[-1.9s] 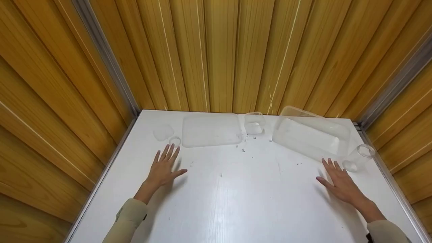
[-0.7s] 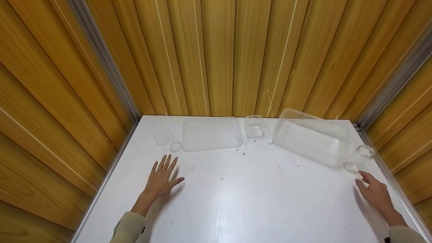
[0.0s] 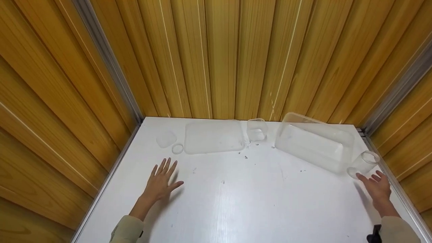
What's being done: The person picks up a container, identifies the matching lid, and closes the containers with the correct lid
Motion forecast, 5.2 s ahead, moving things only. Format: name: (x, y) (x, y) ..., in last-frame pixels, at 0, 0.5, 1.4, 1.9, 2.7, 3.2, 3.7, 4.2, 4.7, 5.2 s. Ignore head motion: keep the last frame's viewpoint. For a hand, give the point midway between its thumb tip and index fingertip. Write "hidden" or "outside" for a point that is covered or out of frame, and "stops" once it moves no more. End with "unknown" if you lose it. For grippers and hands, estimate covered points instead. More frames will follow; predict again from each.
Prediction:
clear cylindrical plastic jar: (362, 165) (363, 164) (364, 168) (364, 170) (342, 173) (318, 169) (299, 163) (278, 157) (262, 155) (260, 153)
right hand: (373, 174) (370, 166) (366, 171) (364, 174) (344, 177) (321, 170) (301, 164) (281, 158) (265, 157) (261, 159)

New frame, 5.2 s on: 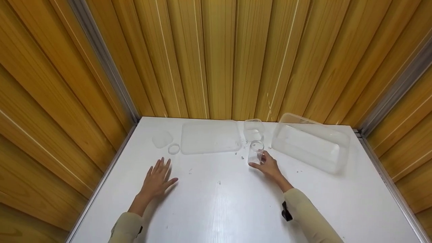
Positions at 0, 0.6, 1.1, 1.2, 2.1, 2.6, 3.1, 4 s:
left hand: (176, 172) (175, 170) (176, 159) (177, 157) (178, 149) (177, 150) (174, 152) (173, 154)

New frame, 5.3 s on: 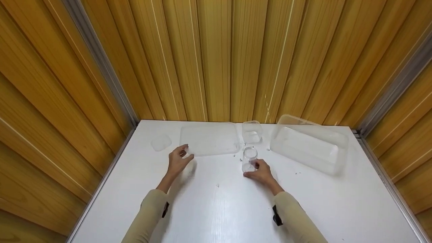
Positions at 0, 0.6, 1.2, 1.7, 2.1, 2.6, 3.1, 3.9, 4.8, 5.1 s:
small round clear lid: (188, 151) (201, 145) (218, 144) (229, 146) (237, 147) (247, 151) stops
left hand: (194, 152) (207, 146) (224, 145) (235, 149) (242, 148) (251, 152) (254, 154) stops

